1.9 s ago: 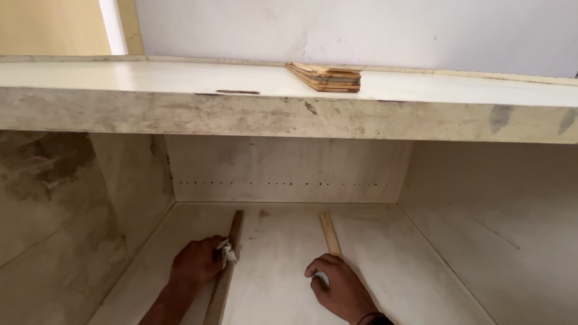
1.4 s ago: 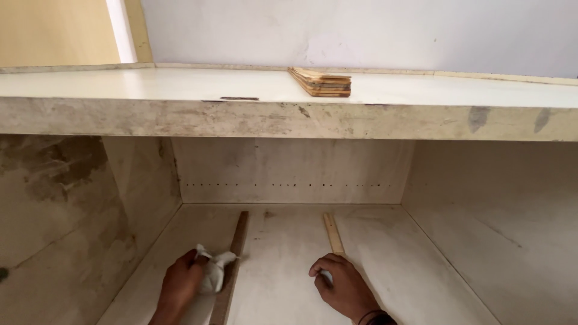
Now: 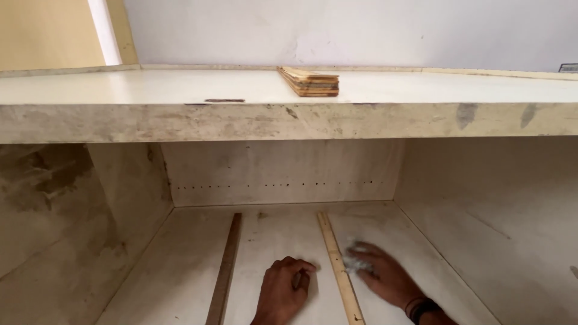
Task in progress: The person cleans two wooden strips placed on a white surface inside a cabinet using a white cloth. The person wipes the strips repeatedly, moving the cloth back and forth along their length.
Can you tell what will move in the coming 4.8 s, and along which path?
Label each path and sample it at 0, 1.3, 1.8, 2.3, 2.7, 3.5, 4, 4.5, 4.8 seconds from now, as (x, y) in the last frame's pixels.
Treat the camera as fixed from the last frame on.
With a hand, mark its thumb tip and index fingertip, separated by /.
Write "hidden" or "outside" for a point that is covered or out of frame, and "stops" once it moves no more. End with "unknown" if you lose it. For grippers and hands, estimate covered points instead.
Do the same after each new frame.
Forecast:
crumpled white cloth: (356, 258) (369, 257) (382, 254) (377, 246) (380, 248) (390, 276) (312, 277) (318, 273) (316, 278)
left hand: (303, 277)/(312, 273) (306, 281)/(315, 278) (306, 281)/(315, 278) (307, 281)/(316, 278) (305, 282)/(315, 279) (304, 280)/(313, 278) (302, 292)/(307, 245) (309, 286)/(313, 256) (302, 285)/(314, 269)
right hand: (360, 272)/(347, 252) (380, 264)/(372, 263) (383, 262)/(383, 247) (383, 262)/(371, 245) (385, 255)/(373, 245) (385, 292)/(389, 281) (320, 290)/(311, 274) (322, 281)/(317, 262) (332, 273)/(331, 269)

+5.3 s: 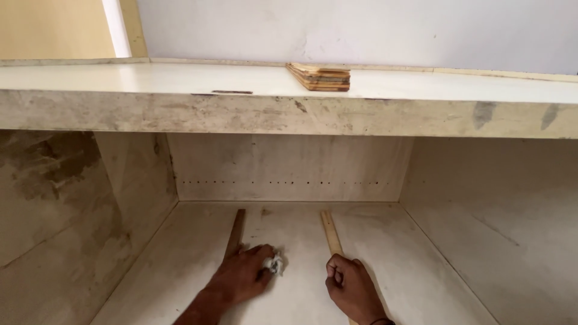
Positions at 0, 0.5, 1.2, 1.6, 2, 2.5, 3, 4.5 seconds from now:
crumpled white cloth: (274, 263) (301, 265) (321, 265) (279, 247) (324, 263) (328, 239) (266, 250) (373, 264)
left hand: (267, 274)/(269, 257) (290, 268)/(293, 252) (309, 273)/(314, 257) (276, 247)/(274, 249) (307, 271)/(311, 254) (322, 252)/(322, 233) (267, 247)/(252, 243) (307, 281)/(315, 271)
right hand: (332, 279)/(335, 278) (334, 279)/(325, 260) (348, 275)/(333, 247) (350, 275)/(336, 245) (348, 273)/(333, 250) (341, 276)/(330, 256) (338, 276)/(329, 265) (385, 273)/(366, 244)

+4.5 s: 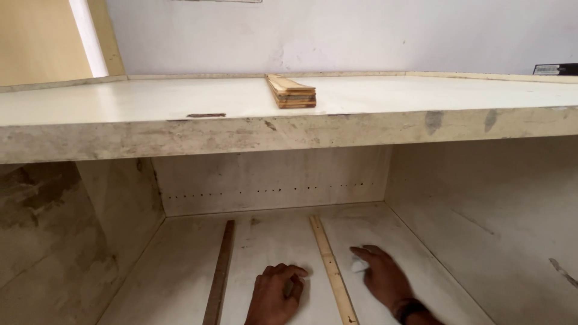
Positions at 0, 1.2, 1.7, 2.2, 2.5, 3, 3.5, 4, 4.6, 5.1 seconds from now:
crumpled white cloth: (359, 265) (380, 257) (363, 269) (373, 259) (369, 262) (296, 266) (292, 276) (253, 238) (245, 258) (229, 271)
left hand: (294, 287)/(302, 277) (296, 296)/(305, 287) (282, 287)/(288, 281) (281, 285)/(296, 280) (281, 278)/(290, 259) (284, 279)/(281, 247) (279, 291)/(292, 265) (245, 249)/(246, 238) (250, 274)/(244, 257) (231, 265)/(235, 272)
right hand: (372, 273)/(352, 246) (385, 271)/(376, 249) (372, 277)/(357, 259) (373, 275)/(360, 256) (377, 273)/(364, 256) (299, 278)/(302, 261) (300, 276)/(295, 266) (308, 279)/(300, 275) stops

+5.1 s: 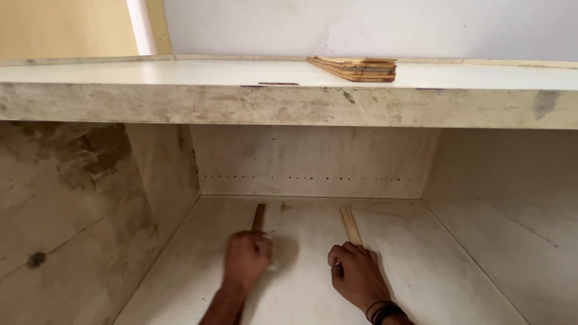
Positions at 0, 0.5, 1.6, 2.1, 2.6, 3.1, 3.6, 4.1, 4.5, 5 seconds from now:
crumpled white cloth: (266, 253) (254, 240) hidden hidden hidden (267, 245) (332, 258) (335, 260) (364, 249) (400, 263)
left hand: (269, 247)/(271, 254) (251, 245)/(253, 228) (225, 233)/(227, 219) (197, 239)/(199, 225) (189, 275)/(184, 263) (267, 251)/(267, 235) (328, 258)/(323, 238) (315, 265)/(323, 253) (315, 265)/(323, 255) (311, 271)/(324, 256)
right hand: (340, 268)/(333, 265) (339, 268)/(334, 265) (338, 267)/(334, 269) (337, 269)/(331, 267) (338, 270)/(333, 267) (336, 272)/(332, 262) (335, 271)/(331, 241) (342, 270)/(335, 258) (375, 254)/(362, 235) (392, 265)/(394, 260)

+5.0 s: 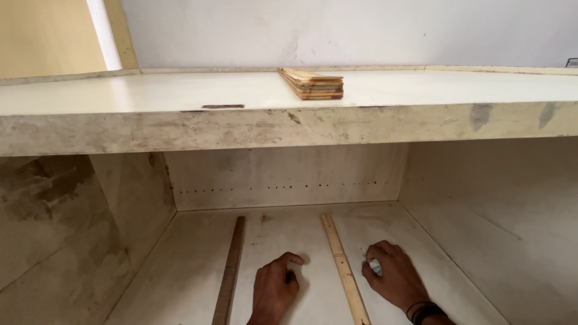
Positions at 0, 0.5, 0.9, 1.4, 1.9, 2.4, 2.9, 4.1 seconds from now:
crumpled white cloth: (374, 264) (386, 261) (390, 261) (405, 259) (406, 251) (379, 250) (348, 250) (302, 276)
right hand: (366, 266)/(369, 261) (386, 266)/(390, 240) (389, 269)/(392, 240) (404, 266)/(409, 240) (405, 262)/(408, 239) (371, 262)/(392, 243) (352, 255)/(350, 232) (327, 281)/(319, 276)

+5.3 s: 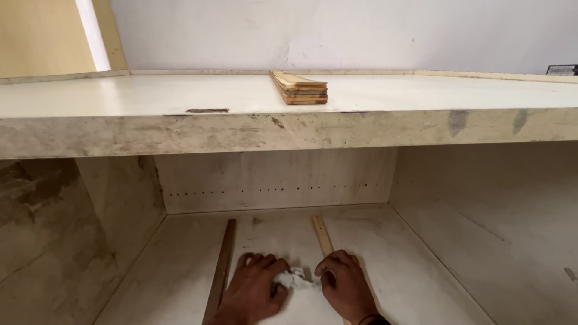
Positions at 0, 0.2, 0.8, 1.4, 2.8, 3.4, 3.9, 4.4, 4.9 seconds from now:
crumpled white cloth: (294, 279) (251, 254) (262, 259) (281, 277) (343, 265) (364, 254) (362, 257) (348, 263) (351, 262)
left hand: (279, 289)/(283, 271) (249, 266)/(247, 252) (256, 269)/(249, 252) (279, 281)/(272, 266) (288, 284)/(293, 275) (284, 287)/(291, 278) (285, 285)/(292, 279) (281, 283)/(287, 270) (279, 279)/(277, 276)
right hand: (328, 279)/(319, 278) (329, 277)/(321, 267) (332, 269)/(332, 259) (331, 271)/(331, 263) (349, 272)/(348, 254) (362, 267)/(363, 247) (369, 267)/(370, 246) (357, 268)/(354, 251) (352, 269)/(351, 255)

